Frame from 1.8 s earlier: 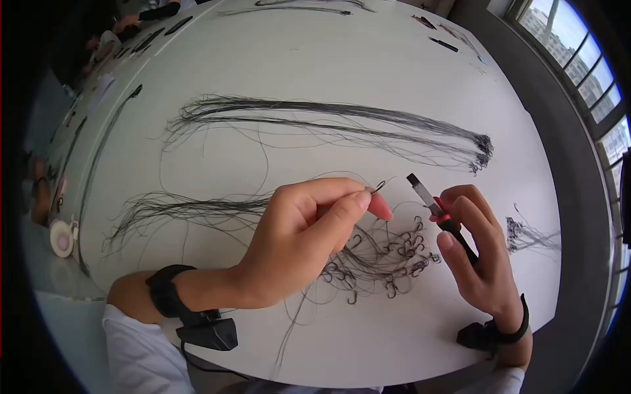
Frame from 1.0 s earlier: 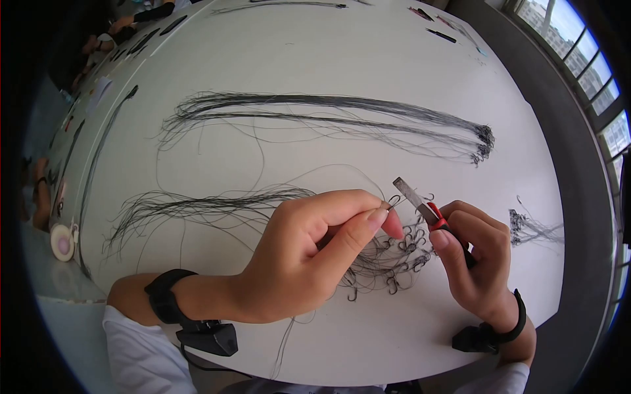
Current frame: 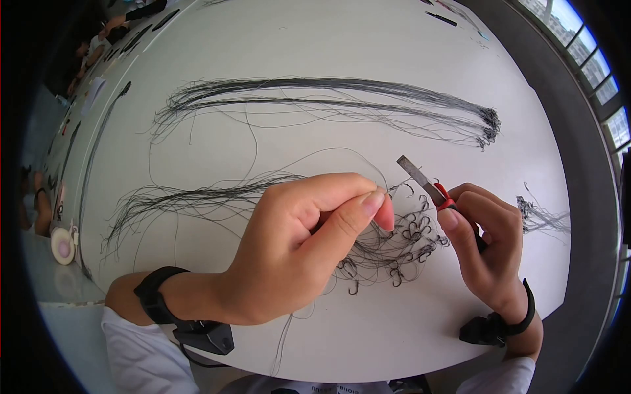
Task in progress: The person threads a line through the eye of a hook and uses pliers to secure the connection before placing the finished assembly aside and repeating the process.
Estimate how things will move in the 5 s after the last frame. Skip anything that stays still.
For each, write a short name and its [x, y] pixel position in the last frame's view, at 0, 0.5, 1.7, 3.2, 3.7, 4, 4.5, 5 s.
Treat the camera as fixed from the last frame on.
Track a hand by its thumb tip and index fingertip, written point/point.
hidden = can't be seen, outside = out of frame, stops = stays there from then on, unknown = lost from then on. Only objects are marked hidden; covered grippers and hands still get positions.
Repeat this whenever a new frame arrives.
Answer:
red-handled pliers: [443, 199] [421, 209] [417, 214] stops
fishing hook with line: [404, 188] [426, 232] [501, 164] [490, 139] hidden hidden hidden hidden
fishing hook with line: hidden hidden hidden hidden [364, 168] [366, 171] [376, 148] [377, 146]
left hand: [372, 197]/[378, 225] [395, 235]/[395, 274] [237, 51]/[276, 67] [348, 179]/[358, 173] [348, 175]/[369, 160] [346, 177]/[366, 137] [351, 159]/[368, 128] [345, 147]/[369, 126]
right hand: [438, 211]/[449, 225] [425, 226]/[436, 216] [496, 165]/[488, 176] [489, 144]/[492, 144] [458, 155]/[457, 149] [389, 168]/[387, 159] [392, 155]/[389, 151] [394, 145]/[372, 150]

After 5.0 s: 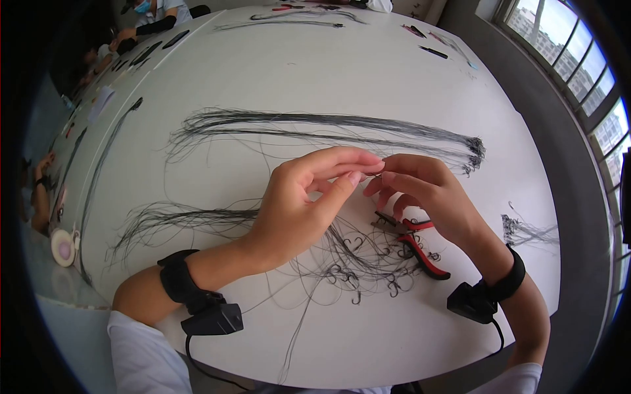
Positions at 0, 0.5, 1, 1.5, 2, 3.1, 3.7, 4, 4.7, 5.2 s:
fishing hook with line: [378, 175] [384, 180] [386, 187] [421, 189] [491, 152] [496, 158] [498, 148] [485, 144] [478, 158] hidden
left hand: [353, 176]/[372, 160] [362, 178]/[382, 165] [352, 165]/[371, 157] [375, 174]/[390, 177] [354, 190]/[354, 198] [241, 164]/[229, 161] [274, 159]/[281, 119] [371, 210]/[383, 144] [178, 129]/[175, 130] [289, 186]/[285, 177]
right hand: [391, 175]/[373, 179] [392, 176]/[379, 186] [397, 178]/[391, 196] [431, 195]/[429, 190] [492, 156]/[495, 163] [493, 153]/[492, 157] [502, 147]/[501, 154] [497, 137]/[493, 152] [474, 149]/[476, 162] [464, 173]/[467, 174]

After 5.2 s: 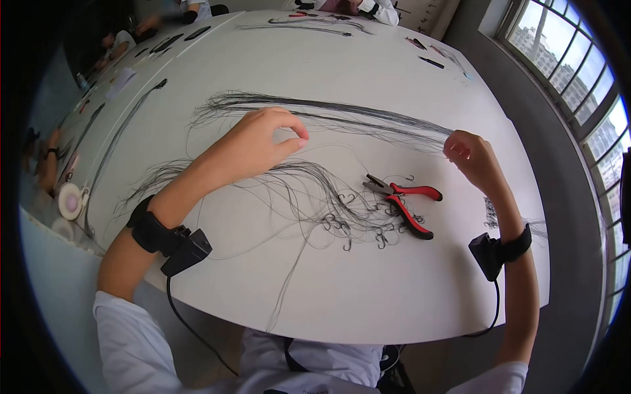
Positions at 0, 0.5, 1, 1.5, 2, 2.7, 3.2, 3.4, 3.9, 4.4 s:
fishing hook with line: hidden hidden [428, 142] [421, 150] [478, 128] [400, 179] [398, 182] [425, 168] [406, 195] [448, 166]
left hand: [298, 143]/[295, 138] [374, 170]/[376, 164] [388, 123]/[392, 142] [341, 58]/[376, 68] [393, 146]/[398, 177] [391, 158]/[400, 180] [387, 181]/[395, 211] [383, 180]/[392, 204] [375, 119]/[391, 138] [392, 180]/[401, 208]
right hand: [446, 154]/[449, 155] [412, 172]/[412, 169] [428, 155]/[428, 154] [420, 171]/[421, 164] [479, 115]/[470, 121] [403, 208]/[400, 196] [408, 189]/[410, 173] [425, 173]/[429, 158] [415, 213]/[414, 192] [450, 169]/[450, 154]

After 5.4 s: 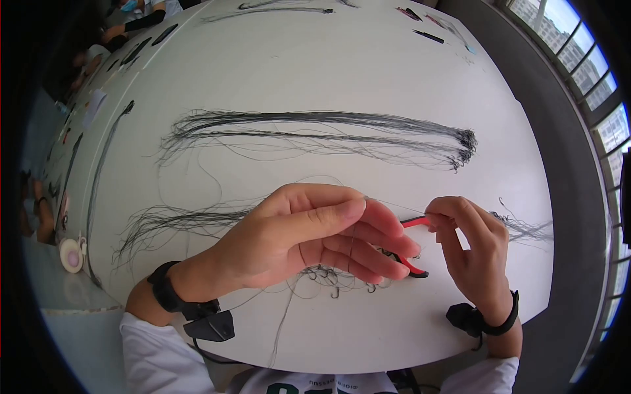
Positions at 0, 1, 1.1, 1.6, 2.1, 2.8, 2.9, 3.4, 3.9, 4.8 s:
fishing hook with line: [427, 216] [440, 235] [450, 223] [488, 189] [500, 177] [360, 326] [382, 320] [413, 233] [378, 271] [376, 275]
left hand: [355, 203]/[393, 238] [374, 253]/[389, 264] [371, 266]/[385, 280] [364, 273]/[366, 304] [362, 249]/[368, 291] [354, 200]/[376, 220] [371, 232]/[385, 246] [343, 183]/[383, 218] [363, 279]/[373, 271] [363, 286]/[375, 293]
right hand: [436, 218]/[436, 212] [450, 237]/[453, 229] [460, 227]/[463, 220] [496, 195]/[494, 193] [505, 182]/[506, 183] [394, 326]/[375, 313] [405, 317]/[393, 305] [423, 242]/[425, 235] [396, 293]/[388, 279] [395, 291]/[387, 278]

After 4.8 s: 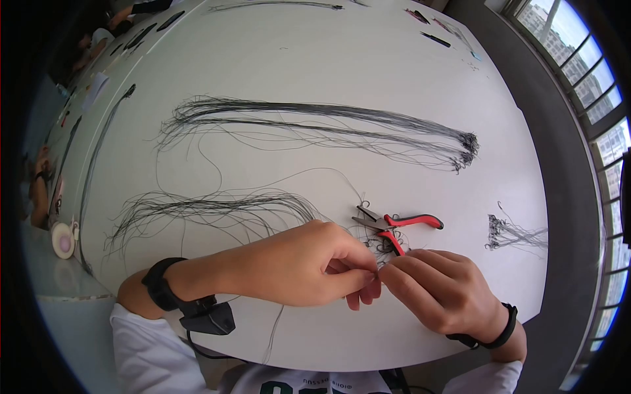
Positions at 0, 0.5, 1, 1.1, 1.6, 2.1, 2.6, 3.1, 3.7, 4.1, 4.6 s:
red-handled pliers: [391, 228] [391, 228] [397, 231] [401, 227] [407, 234] [411, 239] [411, 240] [413, 239] [416, 240] [410, 225] [400, 236]
fishing hook with line: [380, 270] [367, 229] [363, 217] [363, 215] [366, 224] [370, 226] [370, 224] [372, 225] [375, 223] [380, 230] [387, 270]
left hand: [367, 281]/[377, 289] [359, 239]/[364, 251] [353, 225]/[357, 235] [351, 223]/[356, 234] [353, 232]/[359, 242] [357, 231]/[361, 244] [359, 228]/[367, 237] [360, 231]/[368, 242] [358, 227]/[365, 244] [365, 236]/[370, 254] [370, 267]/[376, 286]
right hand: [398, 287]/[392, 273] [408, 242]/[417, 221] [408, 258]/[418, 243] [410, 255]/[419, 239] [398, 267]/[416, 247] [405, 256]/[418, 249] [404, 256]/[418, 250] [406, 257]/[419, 250] [410, 256]/[423, 251] [406, 249]/[418, 240] [394, 278]/[398, 268]

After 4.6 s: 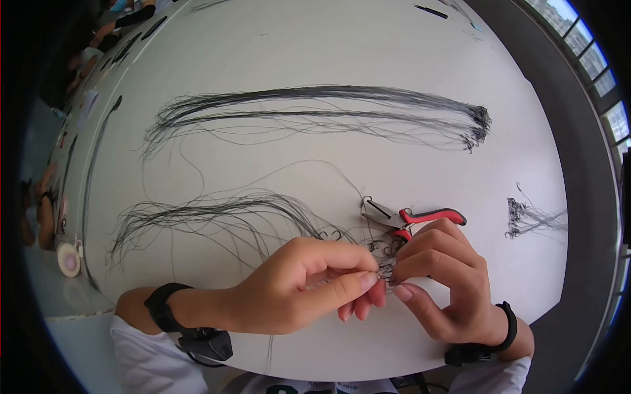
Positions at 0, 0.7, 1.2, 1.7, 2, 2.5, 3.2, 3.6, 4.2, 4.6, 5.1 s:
fishing hook with line: [387, 280] [398, 287] [424, 284] [490, 161] [476, 146] [469, 144] hidden hidden hidden hidden hidden
fishing hook with line: [367, 200] [367, 200] [367, 200] [367, 200] [367, 200] [367, 200] [367, 200] [370, 209] [389, 226] [388, 228] [372, 259]
left hand: [366, 279]/[375, 299] [335, 236]/[368, 254] [240, 188]/[280, 206] [168, 119]/[187, 130] [141, 119]/[155, 128] [212, 150]/[225, 139] [339, 208]/[345, 195] [341, 207]/[345, 199] [362, 219]/[371, 228] [357, 210]/[361, 229] [301, 127]/[340, 187]
right hand: [398, 287]/[402, 277] [416, 278]/[408, 299] [440, 274]/[430, 293] [497, 156]/[487, 172] [478, 141]/[475, 152] [476, 154]/[479, 156] [404, 220]/[401, 211] [382, 209]/[379, 205] [405, 228]/[390, 219] [408, 231]/[395, 222] [391, 262]/[395, 257]

